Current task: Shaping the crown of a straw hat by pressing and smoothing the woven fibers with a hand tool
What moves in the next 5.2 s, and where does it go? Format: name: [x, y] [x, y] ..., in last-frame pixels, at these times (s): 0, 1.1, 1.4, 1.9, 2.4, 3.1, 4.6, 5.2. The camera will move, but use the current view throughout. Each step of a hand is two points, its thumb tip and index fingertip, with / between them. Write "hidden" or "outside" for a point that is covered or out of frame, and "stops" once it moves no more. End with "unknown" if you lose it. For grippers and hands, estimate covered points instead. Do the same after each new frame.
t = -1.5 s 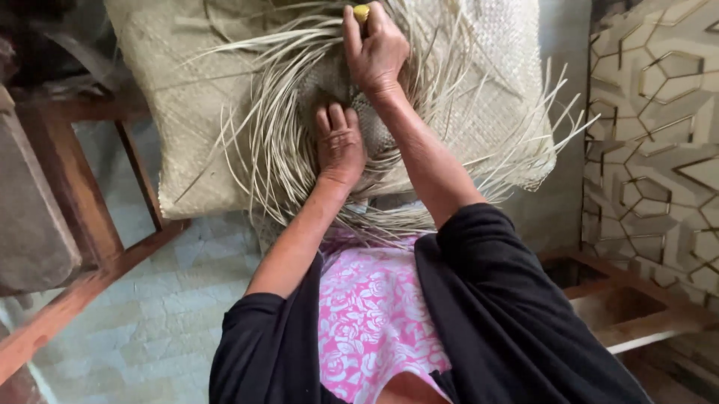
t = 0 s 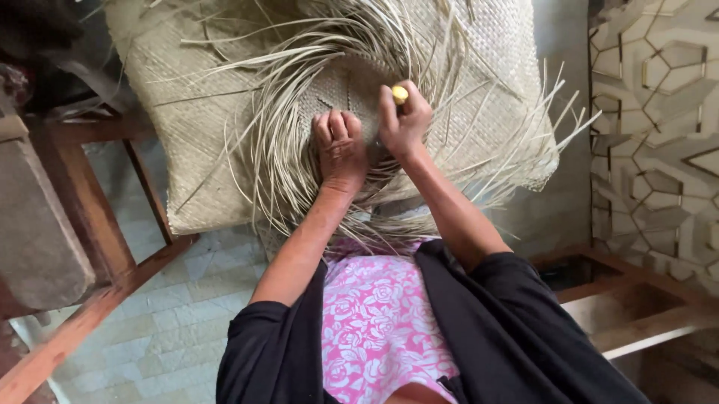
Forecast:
smoothing tool with yellow-tipped handle: [399, 103] [409, 93] [398, 6] [385, 8] [394, 100] [361, 50] [395, 96] [415, 69]
left hand: [353, 126]/[348, 111] [345, 125]/[345, 109] [352, 122]/[346, 111] [361, 127]/[351, 112] [344, 112]/[337, 100] [352, 129]/[347, 112] [348, 133]/[347, 106] [328, 103]/[326, 82]
right hand: [387, 90]/[391, 103] [399, 78]/[398, 92] outside/[392, 6] [372, 0]/[384, 14] [378, 85]/[385, 97] [347, 38]/[358, 42] [382, 83]/[385, 88] [400, 56]/[406, 63]

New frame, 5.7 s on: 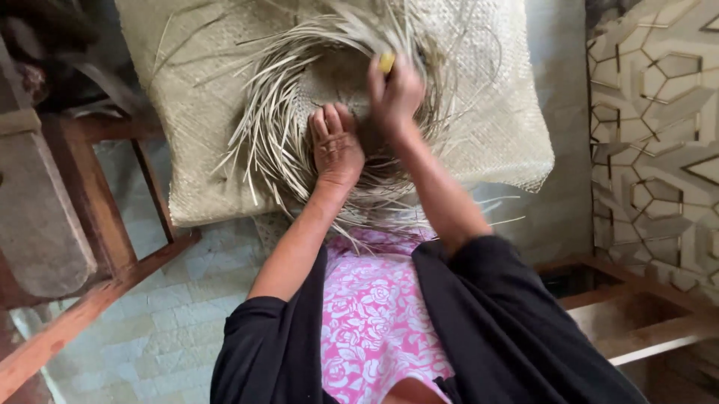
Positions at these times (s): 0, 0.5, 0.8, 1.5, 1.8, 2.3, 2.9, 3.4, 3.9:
unfinished woven straw hat with loose fibers: [348, 101] [348, 103] [344, 103] [334, 118] [333, 113] [335, 109] [337, 116] [337, 119] [343, 93]
smoothing tool with yellow-tipped handle: [386, 72] [387, 102] [375, 36] [354, 61] [347, 69] [335, 84] [351, 91] [354, 92] [381, 86]
scissors with yellow and black handles: hidden hidden hidden hidden hidden hidden outside [210, 2] hidden
left hand: [347, 128]/[337, 104] [350, 128]/[339, 107] [355, 124]/[351, 112] [421, 14]/outside [403, 39]/[406, 36] [421, 1]/[414, 16] outside [195, 26]/[196, 22] [340, 113]/[325, 93]
right hand: [378, 61]/[384, 67] [374, 90]/[381, 96] [359, 28]/[371, 42] [327, 86]/[343, 107] [321, 87]/[338, 107] [333, 89]/[344, 103] [340, 84]/[350, 94] [341, 84]/[351, 94] [363, 74]/[375, 88]

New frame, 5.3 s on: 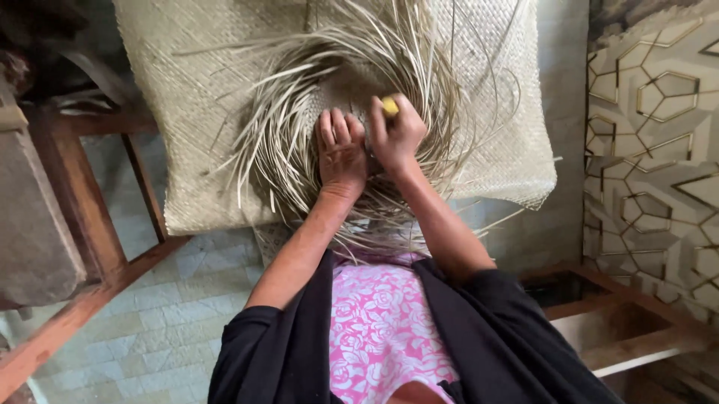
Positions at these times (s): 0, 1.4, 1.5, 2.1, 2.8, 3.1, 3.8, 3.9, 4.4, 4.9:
unfinished woven straw hat with loose fibers: [353, 114] [346, 111] [343, 113] [343, 115] [349, 116] [345, 114] [346, 118] [345, 111] [348, 114] [338, 119]
smoothing tool with yellow-tipped handle: [389, 116] [406, 72] [394, 117] [388, 119] [367, 51] [381, 106] [402, 84] [406, 38] [373, 36] [393, 117]
left hand: [358, 137]/[350, 116] [343, 129]/[335, 112] [345, 133]/[337, 114] [349, 137]/[342, 120] [351, 139]/[346, 122] [350, 136]/[343, 117] [347, 139]/[344, 115] [350, 138]/[345, 119] [351, 140]/[349, 120] [338, 131]/[336, 125]
right hand: [372, 92]/[381, 101] [392, 63]/[396, 77] [381, 99]/[386, 109] [371, 96]/[380, 108] [355, 44]/[363, 50] [369, 87]/[375, 97] [392, 69]/[395, 76] [393, 36]/[399, 41] [362, 33]/[374, 42] [374, 100]/[390, 114]

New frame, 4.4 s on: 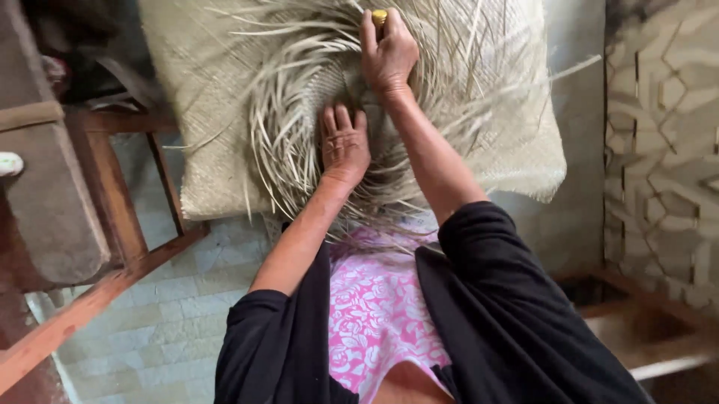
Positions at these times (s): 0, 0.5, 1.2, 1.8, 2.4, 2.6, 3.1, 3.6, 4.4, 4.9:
smoothing tool with yellow-tipped handle: [380, 27] [399, 107] [394, 103] [390, 95] [381, 79] [357, 33] [357, 38] [365, 29] [401, 22] [364, 47]
left hand: [358, 131]/[356, 111] [345, 123]/[343, 117] [354, 128]/[345, 106] [357, 132]/[354, 114] [360, 127]/[353, 110] [364, 129]/[353, 104] [364, 129]/[353, 106] [364, 132]/[357, 112] [359, 127]/[355, 117] [365, 133]/[354, 111]
right hand: [369, 24]/[380, 33] [380, 90]/[396, 104] [380, 84]/[385, 93] [378, 77]/[384, 90] [368, 63]/[373, 71] [351, 20]/[357, 28] [349, 33]/[361, 40] [353, 32]/[363, 37] [385, 25]/[395, 33] [354, 37]/[364, 44]

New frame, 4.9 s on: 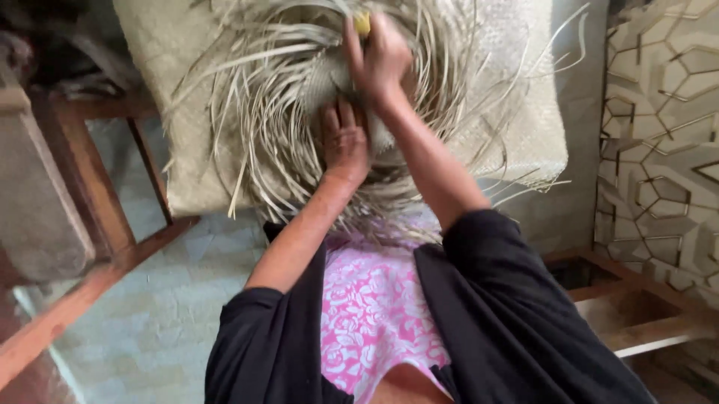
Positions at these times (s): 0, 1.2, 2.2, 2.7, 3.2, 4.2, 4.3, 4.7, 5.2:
smoothing tool with yellow-tipped handle: [363, 33] [360, 6] [407, 38] [412, 86] [422, 24] [359, 14] [369, 15] [364, 23] [374, 29]
left hand: [363, 124]/[353, 100] [366, 123]/[354, 94] [357, 119]/[352, 96] [343, 104]/[341, 96] [357, 119]/[347, 93] stops
right hand: [352, 22]/[362, 29] outside/[363, 9] [396, 25]/[402, 29] [399, 70]/[403, 85] [407, 18]/[406, 29] [351, 3]/[359, 9] [357, 10]/[362, 17] [352, 21]/[359, 29] [362, 23]/[370, 34]

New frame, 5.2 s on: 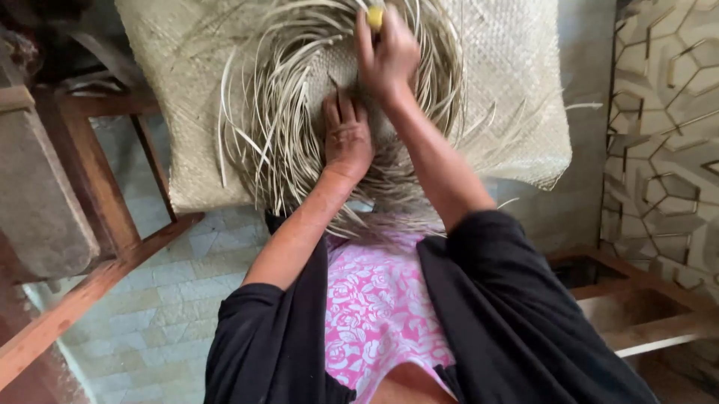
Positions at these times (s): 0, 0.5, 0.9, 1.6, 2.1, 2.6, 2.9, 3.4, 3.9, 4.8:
smoothing tool with yellow-tipped handle: [375, 27] [381, 58] [404, 94] [394, 32] [408, 83] [423, 18] [401, 23] [386, 61] [384, 80] [385, 57]
left hand: [360, 121]/[354, 101] [361, 122]/[358, 96] [361, 115]/[354, 96] [360, 118]/[355, 103] [351, 102]/[341, 92] [358, 113]/[351, 94] [362, 118]/[357, 103] [359, 112]/[356, 100] [360, 115]/[360, 107] [358, 120]/[355, 99]
right hand: [362, 21]/[371, 32] [369, 42]/[375, 46] [387, 73]/[392, 84] [382, 18]/[386, 25] [392, 69]/[403, 83] [406, 10]/[407, 24] [389, 15]/[398, 27] [371, 48]/[380, 52] [371, 62]/[380, 69] [371, 48]/[380, 56]

